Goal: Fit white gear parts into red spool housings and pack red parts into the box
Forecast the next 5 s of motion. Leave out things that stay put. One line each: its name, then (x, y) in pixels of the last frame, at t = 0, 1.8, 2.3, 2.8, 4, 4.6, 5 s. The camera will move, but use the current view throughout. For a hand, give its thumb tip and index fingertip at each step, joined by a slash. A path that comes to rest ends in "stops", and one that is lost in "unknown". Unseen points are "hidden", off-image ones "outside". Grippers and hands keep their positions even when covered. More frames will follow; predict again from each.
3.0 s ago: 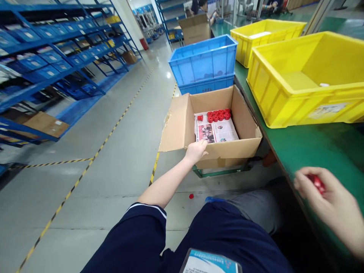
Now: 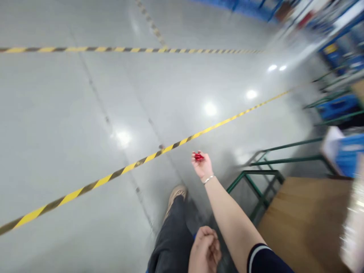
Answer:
red spool housing: (303, 187) (303, 187) (306, 187) (362, 229) (329, 245) (349, 261) (349, 261)
left hand: (213, 233)/(210, 236) outside unknown
right hand: (201, 148)/(196, 148) outside (322, 191)/(320, 188) outside (323, 239)/(314, 234) (329, 219)/(332, 213) (319, 217)/(318, 208)

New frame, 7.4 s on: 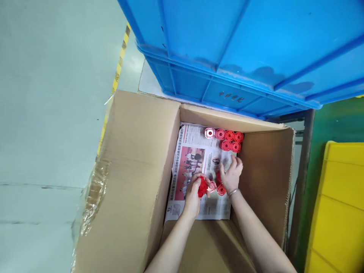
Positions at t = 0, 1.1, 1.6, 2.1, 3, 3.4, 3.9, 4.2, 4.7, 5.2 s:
stack of red caps: (202, 187) (204, 194) (195, 181) (203, 183) (198, 184) (201, 188) (197, 185) (193, 177) (199, 179) (194, 176)
pair of red spool housings: (221, 184) (215, 189) stops
pair of red spool housings: (231, 146) (224, 151) (207, 181) (217, 170) hidden hidden hidden hidden hidden (205, 182)
pair of red spool housings: (215, 133) (215, 133) (215, 133) (215, 133) (215, 133) (211, 136) (210, 139) (207, 173) (217, 169) (220, 159)
left hand: (202, 179)/(205, 180) (206, 179)/(207, 190) (204, 175)/(202, 173) (210, 179)/(208, 176) (203, 179)/(202, 170) (203, 182)/(206, 178) (203, 178)/(203, 174) (199, 173)/(196, 166) (209, 177)/(206, 170) (204, 174)/(200, 168)
right hand: (221, 163)/(231, 155) (219, 152)/(223, 144) (207, 171)/(202, 165) (222, 161)/(216, 155) (196, 177)/(197, 167) (207, 141)/(205, 133) (208, 140)/(208, 131) (207, 166)/(204, 157) (220, 162)/(217, 154) (215, 155)/(218, 143)

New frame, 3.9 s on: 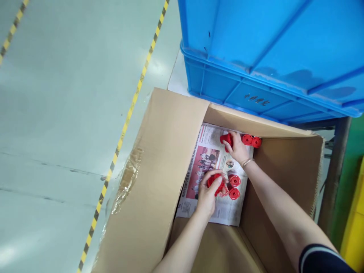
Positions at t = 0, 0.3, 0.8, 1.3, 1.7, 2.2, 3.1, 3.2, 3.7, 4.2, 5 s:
stack of red caps: (214, 184) (210, 175) (216, 178) (211, 174) (209, 174) (218, 181) (219, 178) (219, 180) (235, 207) hidden hidden
pair of red spool housings: (227, 140) (223, 173) (234, 171) (236, 161) (220, 166) (223, 170) (223, 170) (223, 170) (223, 170) (223, 170) hidden
pair of red spool housings: (251, 141) (251, 141) (251, 141) (251, 141) (251, 141) (243, 145) (236, 184) (238, 188) (283, 256) hidden hidden
left hand: (221, 177)/(220, 173) (217, 172)/(213, 165) (226, 177)/(222, 170) (222, 173)/(217, 168) (218, 171)/(213, 166) (228, 179)/(225, 173) (230, 179)/(225, 169) (235, 183)/(228, 172) (265, 218)/(245, 194) unknown
right hand: (225, 141)/(226, 132) (225, 166)/(221, 157) (238, 163)/(234, 155) (232, 156)/(235, 146) (221, 164)/(220, 155) (240, 147)/(245, 140) (236, 171)/(227, 164) (236, 177)/(230, 167) (260, 213)/(252, 186) outside/(343, 233) outside/(350, 252)

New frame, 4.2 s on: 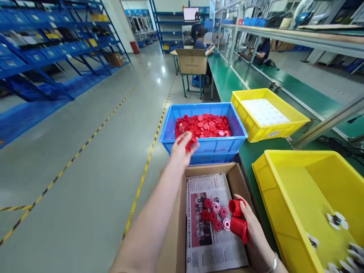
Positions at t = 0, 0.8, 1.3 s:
pair of red spool housings: (238, 218) (248, 217) (242, 213)
left hand: (193, 133)/(189, 135) (241, 229)/(236, 224) (228, 211)/(221, 208)

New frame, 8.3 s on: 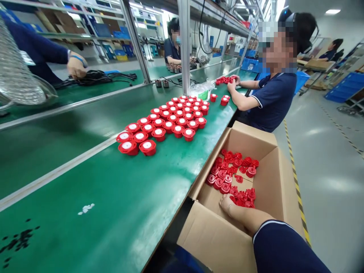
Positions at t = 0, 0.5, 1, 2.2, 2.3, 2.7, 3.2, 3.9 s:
handful of red spouted covers: hidden (225, 181) (106, 238) (79, 250) (81, 211) (43, 257) outside outside
right hand: (221, 208)/(221, 202) (224, 184)/(225, 177) (118, 240)/(82, 239) (79, 270)/(66, 249) (74, 232)/(76, 208) outside/(56, 240) outside outside

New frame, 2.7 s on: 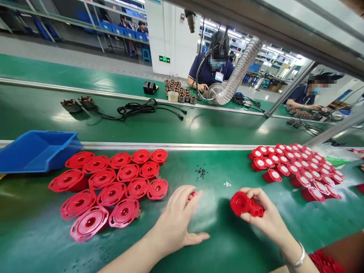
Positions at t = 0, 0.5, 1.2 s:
handful of red spouted covers: (246, 206) (214, 244) (218, 218)
red spouted cover: (192, 196) (183, 205) (183, 205)
left hand: (206, 236)/(202, 196) outside/(217, 240) (211, 246)/(207, 218)
right hand: (239, 213)/(246, 200) (212, 263)/(214, 237) (213, 229)/(214, 207)

